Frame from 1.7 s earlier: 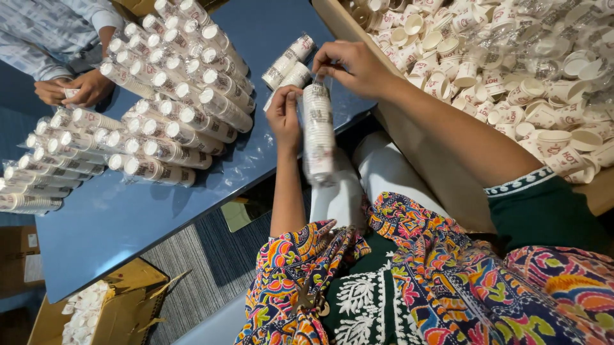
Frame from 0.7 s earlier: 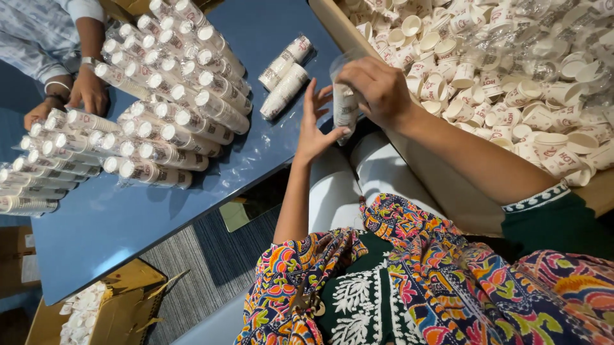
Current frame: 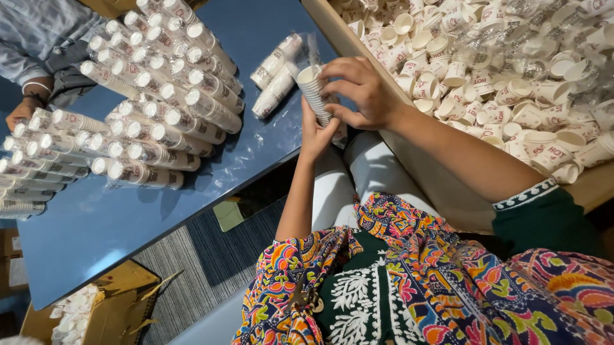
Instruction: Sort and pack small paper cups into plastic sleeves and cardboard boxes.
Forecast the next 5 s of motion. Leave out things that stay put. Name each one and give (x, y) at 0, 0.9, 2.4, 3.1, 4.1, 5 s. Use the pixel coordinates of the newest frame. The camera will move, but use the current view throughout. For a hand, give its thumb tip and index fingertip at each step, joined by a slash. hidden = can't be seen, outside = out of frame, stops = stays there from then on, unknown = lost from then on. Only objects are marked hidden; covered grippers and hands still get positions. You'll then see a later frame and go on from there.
paper cup stack in clear sleeve: (320, 101) (347, 136) (329, 92) (324, 108) (185, 167) (173, 170)
left hand: (338, 116)/(316, 84) (324, 107)/(322, 96) (305, 95)/(305, 92) (304, 109)/(302, 104) (236, 154)/(207, 154) (176, 199)/(138, 221)
right hand: (331, 104)/(332, 88) (336, 108)/(338, 101) (347, 108)/(327, 80) (345, 118)/(323, 95) (336, 103)/(316, 87) (336, 120)/(317, 108)

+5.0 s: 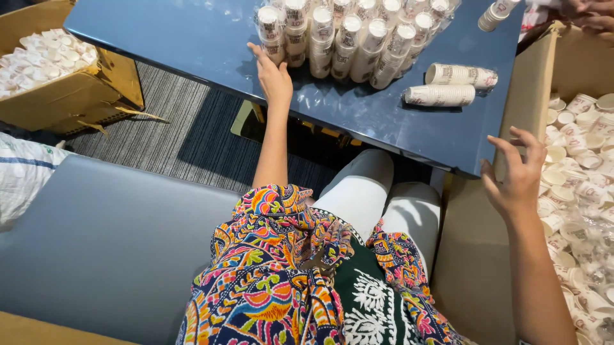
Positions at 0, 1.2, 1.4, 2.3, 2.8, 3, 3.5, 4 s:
bunch of crumpled clear plastic sleeves: (587, 235) outside outside outside outside outside outside outside
left hand: (283, 63)/(245, 40) (572, 294)/(598, 283) (536, 290)/(559, 282) (535, 298)/(552, 294) (538, 296)/(552, 293) (536, 297)/(549, 294) (533, 298)/(549, 294) (539, 294)/(552, 291)
right hand: (483, 164)/(491, 143) (599, 272)/(605, 264) (557, 276)/(561, 267) outside outside outside (578, 268)/outside outside

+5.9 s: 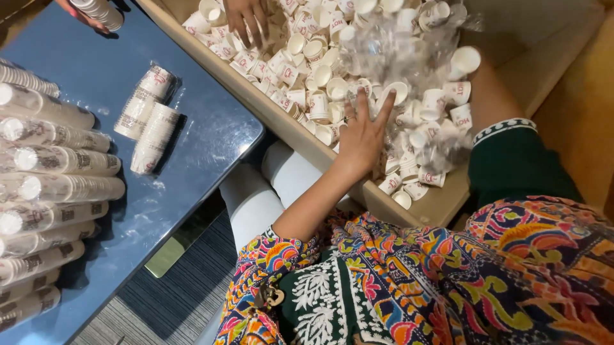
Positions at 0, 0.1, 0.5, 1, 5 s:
left hand: (372, 132)/(388, 92) (376, 134)/(386, 96) (375, 129)/(379, 108) (369, 120)/(373, 101) (371, 59)/(371, 48)

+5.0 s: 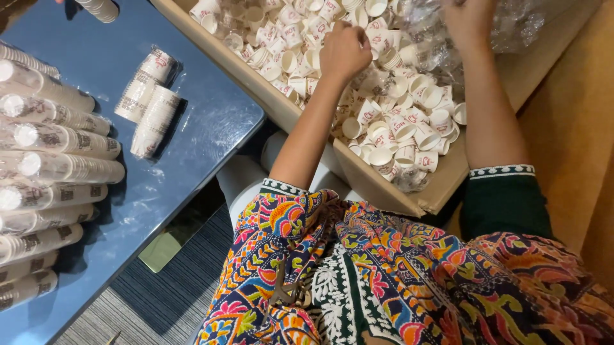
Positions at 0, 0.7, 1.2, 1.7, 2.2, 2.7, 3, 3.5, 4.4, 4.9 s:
left hand: (365, 52)/(365, 41) (377, 43)/(381, 22) (378, 70)/(379, 57) (381, 76)/(382, 65) (366, 15)/outside (363, 4)/outside (355, 0)/outside outside (365, 7)/(359, 4) (365, 8)/(360, 19)

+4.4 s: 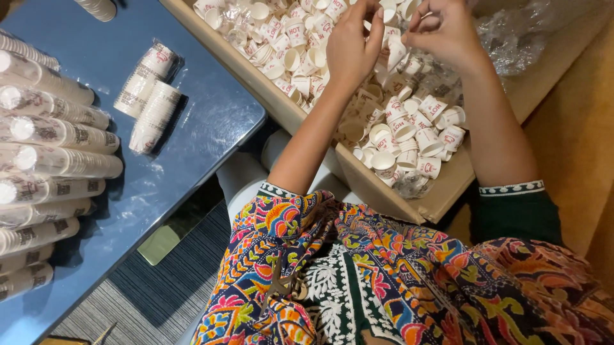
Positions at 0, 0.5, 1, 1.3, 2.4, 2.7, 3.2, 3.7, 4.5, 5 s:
stack of red-printed paper cups: hidden (376, 18) (364, 12) (373, 27) (357, 54) (350, 50) (349, 52) (354, 47) (343, 58) (344, 56)
left hand: (383, 14)/(377, 10) (383, 14)/(376, 24) (372, 15)/(368, 33) (371, 17)/(373, 32) (348, 57)/(349, 71) (341, 54)/(346, 66) (336, 52)/(337, 56) (346, 56)/(340, 40) (335, 51)/(334, 46) (337, 50)/(336, 45)
right hand: (406, 37)/(413, 27) (391, 48)/(390, 37) (388, 54)/(397, 51) (387, 31)/(394, 21) (367, 42)/(369, 26) (368, 28)/(365, 23) (370, 67)/(370, 41) (368, 33)/(360, 22) (386, 64)/(382, 60) (387, 70)/(382, 60)

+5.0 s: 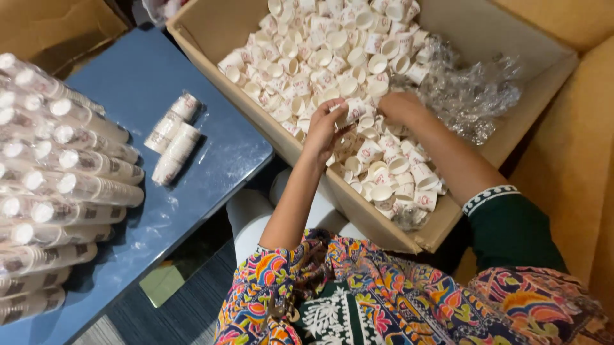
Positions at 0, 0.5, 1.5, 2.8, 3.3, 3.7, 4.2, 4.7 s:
stack of red-printed paper cups: (350, 111) (339, 110) (336, 108) (329, 109) (327, 110) (340, 101) (329, 109) (329, 111)
left hand: (344, 106)/(343, 102) (342, 106)/(334, 102) (330, 103)/(331, 99) (330, 107)/(324, 102) (329, 110)/(323, 107) (328, 108)/(320, 108) (335, 113)/(329, 101) (333, 113)/(327, 103)
right hand: (388, 122)/(384, 114) (360, 101)/(367, 98) (351, 127)/(349, 115) (354, 104)/(354, 90) (345, 101)/(349, 97) (369, 84)/(359, 84) (353, 109)/(349, 99) (351, 92)/(354, 77)

